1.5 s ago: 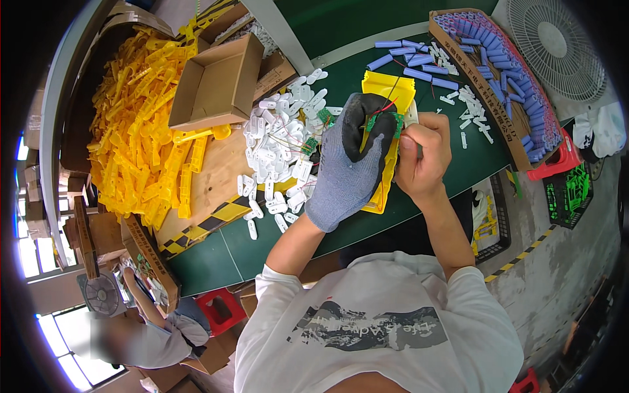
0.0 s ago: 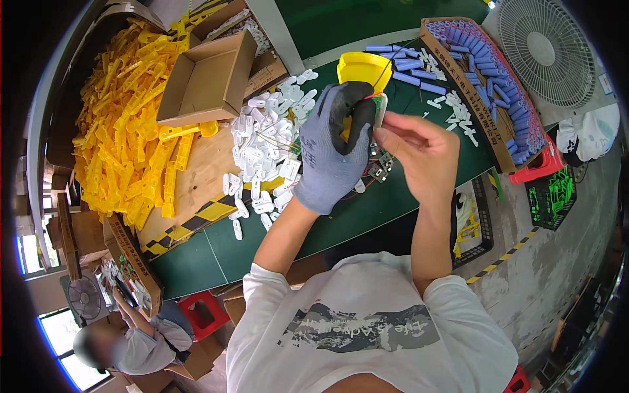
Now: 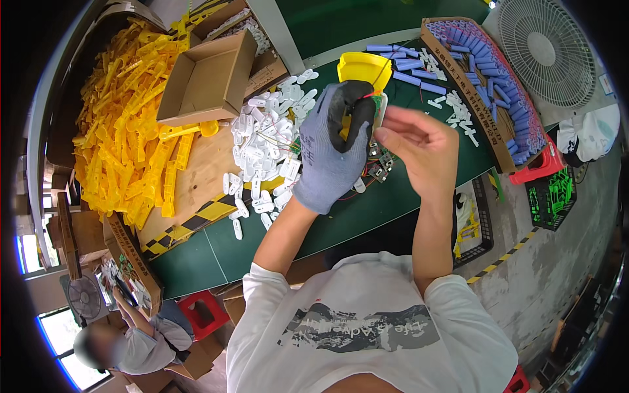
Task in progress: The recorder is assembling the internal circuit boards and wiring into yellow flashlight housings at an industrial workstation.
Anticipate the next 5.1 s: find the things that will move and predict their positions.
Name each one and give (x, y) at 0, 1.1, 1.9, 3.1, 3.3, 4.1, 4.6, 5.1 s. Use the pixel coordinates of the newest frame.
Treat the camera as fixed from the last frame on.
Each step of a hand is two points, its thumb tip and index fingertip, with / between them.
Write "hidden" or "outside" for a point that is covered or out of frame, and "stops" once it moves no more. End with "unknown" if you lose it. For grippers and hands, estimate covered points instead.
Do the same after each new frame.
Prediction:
yellow flashlight housing: (360, 100) (328, 108) (334, 113) (320, 102) (335, 106) (344, 104) (351, 106) (357, 111)
green circuit board with wires: (374, 103) (332, 88) (334, 98) (319, 82) (335, 87) (351, 94) (358, 103) (345, 105)
white oval switch cover: (380, 110) (370, 127) (364, 113) (354, 108) (357, 104) (361, 94) (369, 103) (367, 99)
left hand: (366, 112)/(363, 89) (333, 86)/(330, 79) (334, 99)/(330, 88) (317, 79)/(312, 73) (334, 86)/(327, 76) (349, 100)/(344, 84) (354, 110)/(354, 98) (351, 108)/(332, 66)
right hand: (381, 130)/(381, 104) (377, 131)/(381, 127) (367, 120)/(369, 115) (355, 97)/(350, 107) (353, 91)/(358, 102) (359, 115)/(360, 84) (369, 120)/(370, 93) (369, 160)/(379, 99)

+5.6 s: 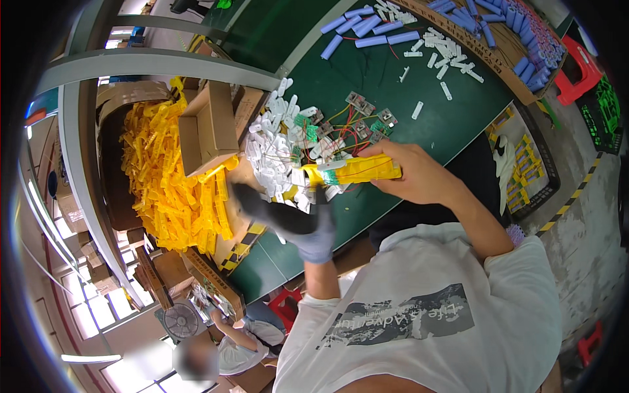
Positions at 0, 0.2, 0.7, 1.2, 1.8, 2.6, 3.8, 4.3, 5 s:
yellow flashlight housing: (354, 171) (385, 168) (399, 171) (399, 163) (397, 165) stops
blue cylindrical battery: (403, 37) (403, 37) (403, 37) (394, 28) (417, 150) (403, 164) stops
small white plastic clip: hidden hidden hidden hidden hidden (419, 111) (458, 147) (430, 153) (433, 158)
left hand: (325, 187)/(281, 169) (376, 191)/(381, 166) (387, 188)/(383, 178) (391, 175)/(386, 167) (393, 176)/(385, 164) (394, 181)/(386, 162) (396, 182)/(392, 164) stops
right hand: (379, 181)/(366, 151) (400, 182)/(389, 155) (420, 182)/(406, 160) (406, 36)/(400, 29) (424, 152)/(424, 132) (417, 168)/(407, 159) (465, 133)/(470, 130) (433, 150)/(434, 142) (444, 153)/(433, 149)

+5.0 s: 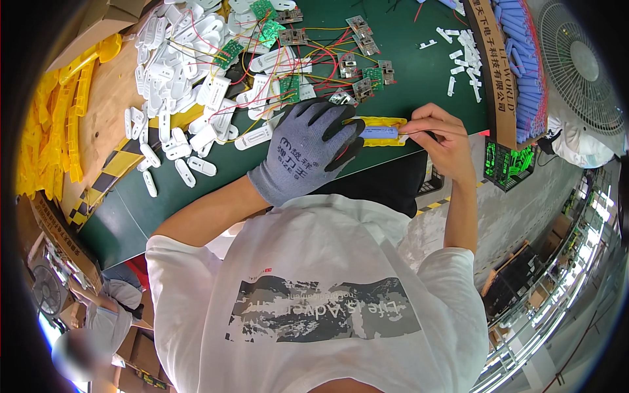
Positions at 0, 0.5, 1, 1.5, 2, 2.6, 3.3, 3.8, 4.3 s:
yellow flashlight housing: (364, 132) (365, 133) (430, 86) hidden hidden hidden hidden hidden hidden
yellow flashlight housing: (92, 55) (92, 55) (92, 55) (92, 55) (92, 55) (101, 54) (187, 225) (323, 220) (209, 12)
green circuit board with wires: hidden hidden hidden hidden hidden outside (366, 28) (356, 23) outside
blue cylindrical battery: (377, 133) (379, 133) (457, 105) hidden hidden hidden hidden hidden hidden
left hand: (348, 146)/(360, 124) (350, 146)/(359, 125) (361, 184)/(371, 171) (368, 184)/(385, 162) (369, 185)/(381, 163) (147, 34)/(117, 50) (148, 245)/(155, 206) (334, 239)/(329, 215) (238, 81)/(225, 12)
right hand: (409, 136)/(403, 127) (404, 134)/(405, 107) (457, 127)/(467, 103) unknown

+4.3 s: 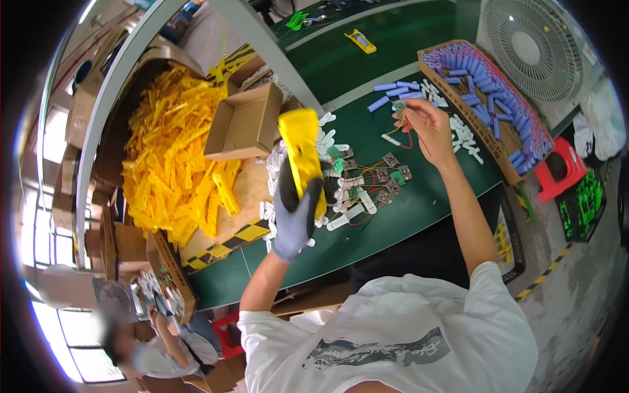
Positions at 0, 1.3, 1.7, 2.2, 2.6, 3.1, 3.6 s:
yellow flashlight housing: (304, 157) (397, 148) (398, 150) (386, 145) (391, 148) (389, 149) (384, 154)
green circuit board with wires: (399, 108) (398, 135) (398, 137) (383, 133) (387, 136) (383, 137) (379, 137)
left hand: (316, 182)/(309, 157) (389, 146)/(398, 138) (389, 145)/(400, 142) (377, 140)/(385, 145) (383, 143)/(390, 146) (379, 145)/(383, 152) (382, 153)/(383, 141)
right hand: (403, 115)/(396, 105) (410, 135)/(408, 127) (409, 136)/(407, 125) (412, 136)/(412, 131) (405, 141)/(406, 144) (404, 138)/(404, 145) (402, 140)/(402, 149)

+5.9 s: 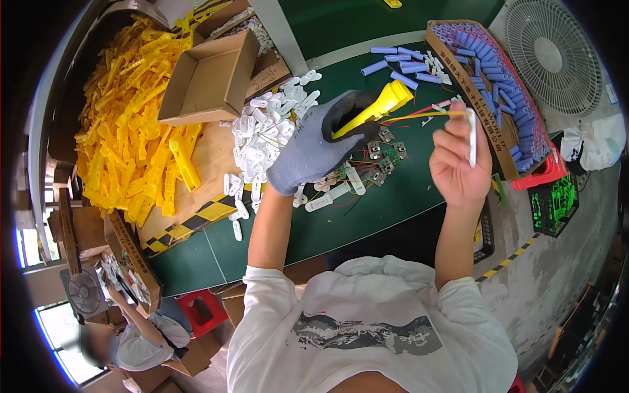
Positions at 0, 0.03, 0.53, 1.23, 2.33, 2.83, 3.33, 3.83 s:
yellow flashlight housing: (374, 109) (373, 110) (351, 125) (336, 99) (363, 128) (334, 108) (320, 103) (277, 99)
green circuit board with wires: (379, 120) (379, 121) (361, 137) (342, 81) (355, 95) (327, 79) (313, 75) (272, 71)
left hand: (369, 127)/(373, 104) (367, 133)/(372, 106) (345, 148)/(352, 113) (329, 82)/(342, 76) (336, 103)/(345, 87) (319, 80)/(328, 67) (311, 75)/(313, 66) (261, 70)/(265, 61)
right hand: (477, 121)/(457, 103) (474, 113)/(452, 97) (447, 117)/(436, 116) (371, 197)/(378, 180) (377, 186)/(382, 132) (409, 102)/(415, 90) (406, 85)/(411, 76) (346, 109)/(346, 98)

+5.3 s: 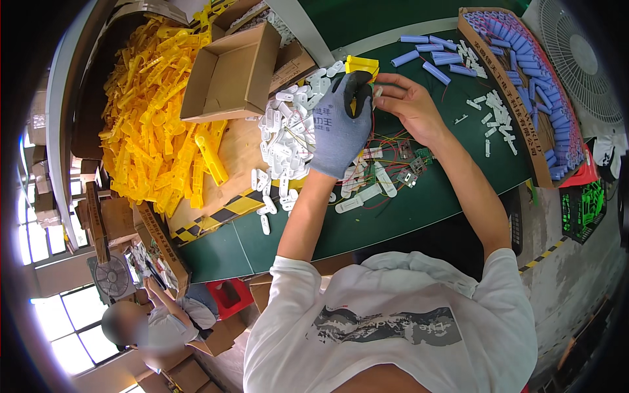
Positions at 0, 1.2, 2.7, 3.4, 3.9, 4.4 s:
yellow flashlight housing: (362, 98) (358, 100) (433, 179) (427, 167) (429, 164) (424, 174)
green circuit board with wires: (370, 92) (362, 84) hidden hidden hidden (405, 180)
blue cylindrical battery: (436, 73) (436, 73) (436, 73) (435, 59) (448, 95) (434, 168)
left hand: (367, 93)/(366, 78) (360, 93)/(361, 80) (417, 184)/(421, 176) (416, 176)/(412, 164) (420, 173)/(416, 161) (417, 182)/(412, 171)
right hand: (378, 100)/(373, 82) (372, 100)/(365, 81) (444, 198)/(442, 167) (427, 72)/(430, 58) (455, 96)/(453, 86) (442, 169)/(444, 159)

